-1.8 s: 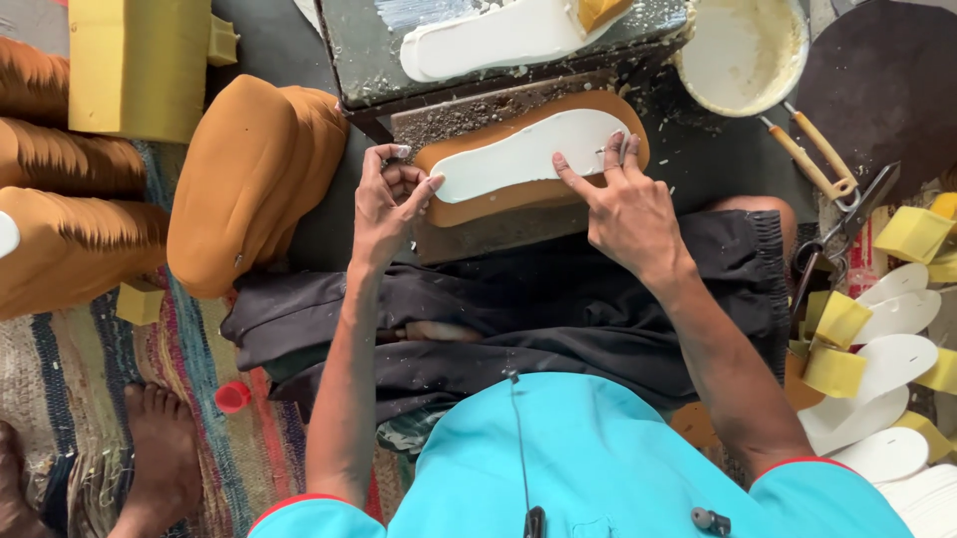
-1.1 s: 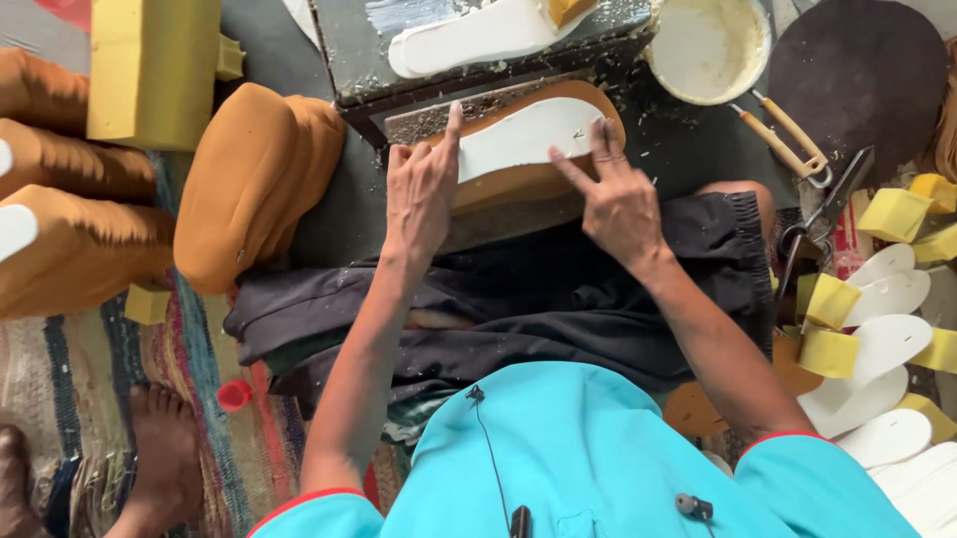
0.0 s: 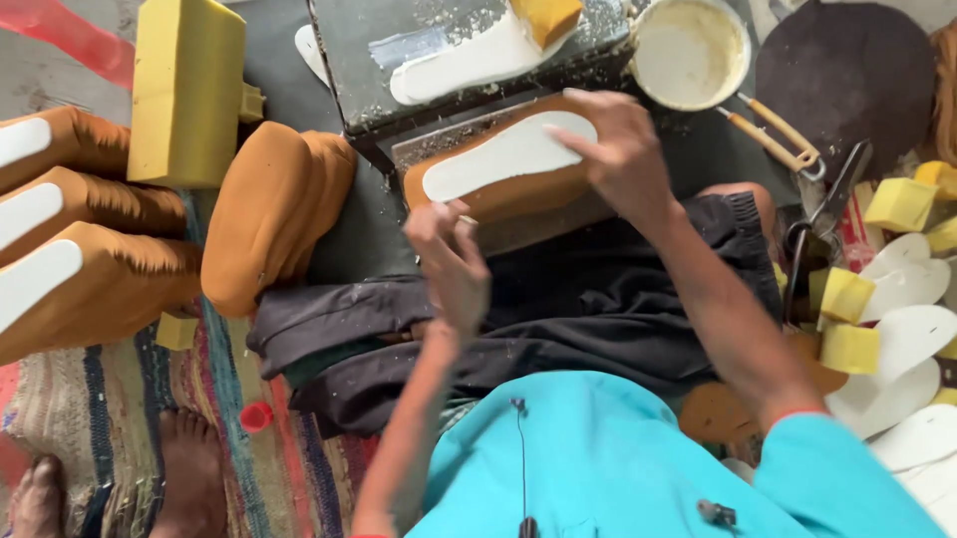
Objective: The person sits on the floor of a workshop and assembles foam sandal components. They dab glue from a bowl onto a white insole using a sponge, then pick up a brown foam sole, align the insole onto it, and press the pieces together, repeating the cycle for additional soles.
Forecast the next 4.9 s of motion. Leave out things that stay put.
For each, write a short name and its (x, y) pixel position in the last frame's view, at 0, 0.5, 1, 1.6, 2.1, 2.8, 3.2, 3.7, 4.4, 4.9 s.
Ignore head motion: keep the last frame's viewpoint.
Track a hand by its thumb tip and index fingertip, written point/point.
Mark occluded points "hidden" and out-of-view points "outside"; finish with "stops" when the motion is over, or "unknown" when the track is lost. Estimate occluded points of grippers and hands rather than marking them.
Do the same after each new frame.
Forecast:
brown foam sole: (254, 214) (254, 214) (268, 220) (269, 213) (425, 244) (498, 294) (514, 166) (512, 164) (508, 159) (520, 159)
left hand: (463, 222)/(447, 208) (431, 209)/(409, 176) (256, 186)/(236, 188) (261, 201)/(245, 203) (390, 234)/(397, 226) (456, 331)/(460, 282) (426, 174)/(421, 158) (416, 174)/(412, 166) (413, 197)/(432, 138) (422, 192)/(431, 147)
right hand: (588, 143)/(551, 126) (562, 113)/(528, 119) (587, 182)/(584, 132) (564, 224)/(554, 169) (460, 217)/(429, 196) (554, 265)/(549, 251) (585, 140)/(591, 136) (583, 140)/(629, 120) (563, 144)/(569, 131) (545, 176)/(534, 180)

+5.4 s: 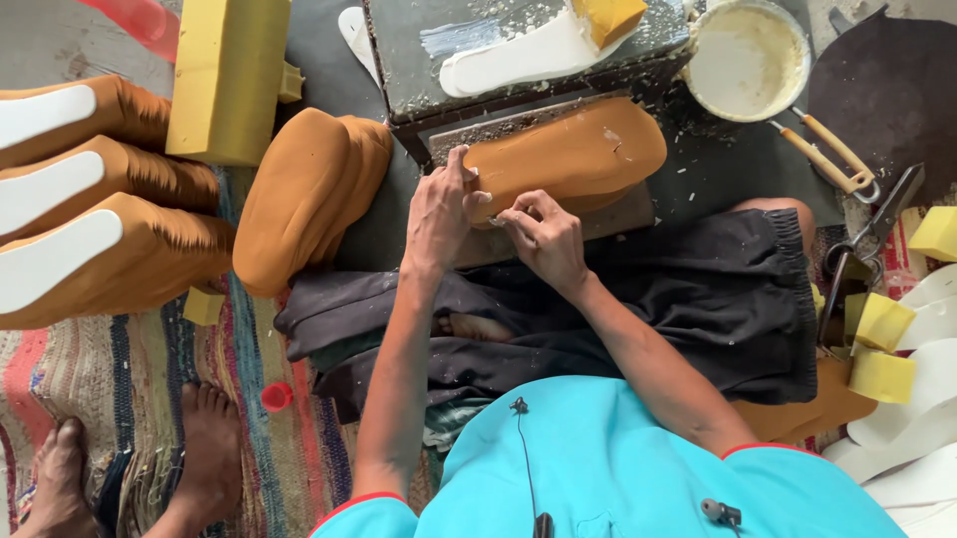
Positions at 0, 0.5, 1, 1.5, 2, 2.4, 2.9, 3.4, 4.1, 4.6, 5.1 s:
left hand: (486, 194)/(465, 149) (453, 199)/(435, 166) (448, 252)/(454, 237) (742, 182)/(748, 156) (916, 143)/(945, 127) outside/(939, 240) outside outside outside outside outside
right hand: (505, 222)/(501, 215) (574, 227)/(553, 233) (692, 210)/(681, 204) (746, 205)/(768, 168) (798, 257)/(819, 232) (946, 278)/outside (910, 269)/(869, 274) (871, 274)/(898, 261) outside outside outside

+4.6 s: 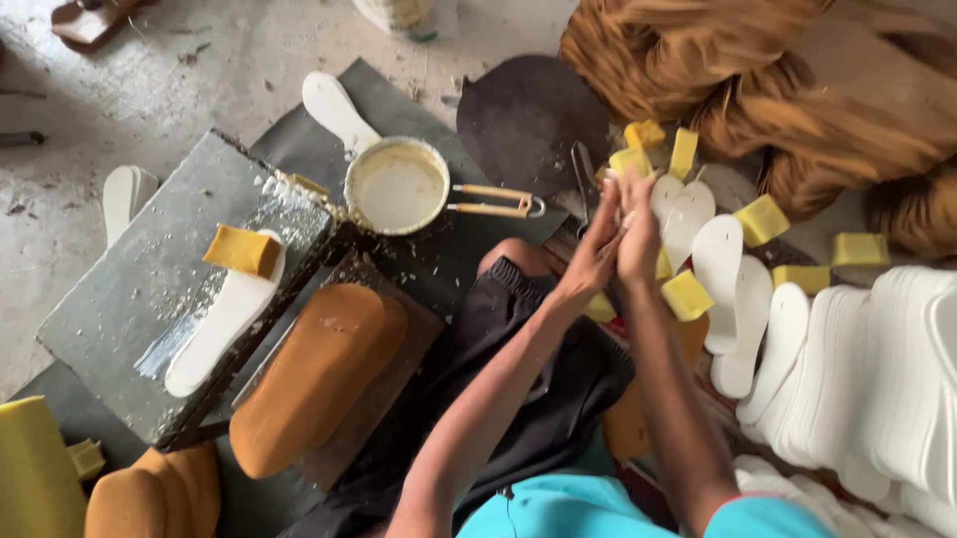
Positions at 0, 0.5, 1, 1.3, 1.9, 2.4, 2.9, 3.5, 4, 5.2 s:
left hand: (629, 233)/(610, 181) (624, 229)/(604, 200) (604, 213)/(604, 208) (617, 230)/(620, 212) (657, 275)/(633, 231) (694, 294)/(658, 219) (666, 263)/(631, 199) (621, 143)/(606, 117) (602, 175)/(605, 159) (660, 209)/(634, 169)
right hand: (649, 187)/(628, 162) (630, 222)/(634, 217) (635, 216)/(630, 208) (631, 209)/(615, 196) (635, 189)/(620, 212) (690, 169)/(658, 195) (672, 165)/(647, 135) (656, 218)/(610, 175) (625, 171)/(616, 173) (632, 197)/(635, 178)

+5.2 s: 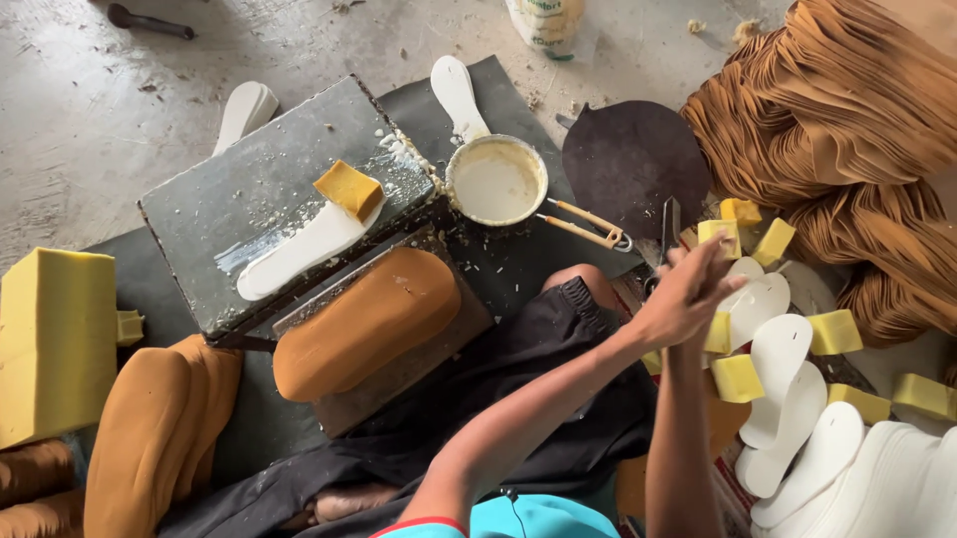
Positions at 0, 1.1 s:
left hand: (741, 282)/(725, 237) (716, 294)/(700, 258)
right hand: (712, 263)/(718, 247) (784, 217)/(778, 219)

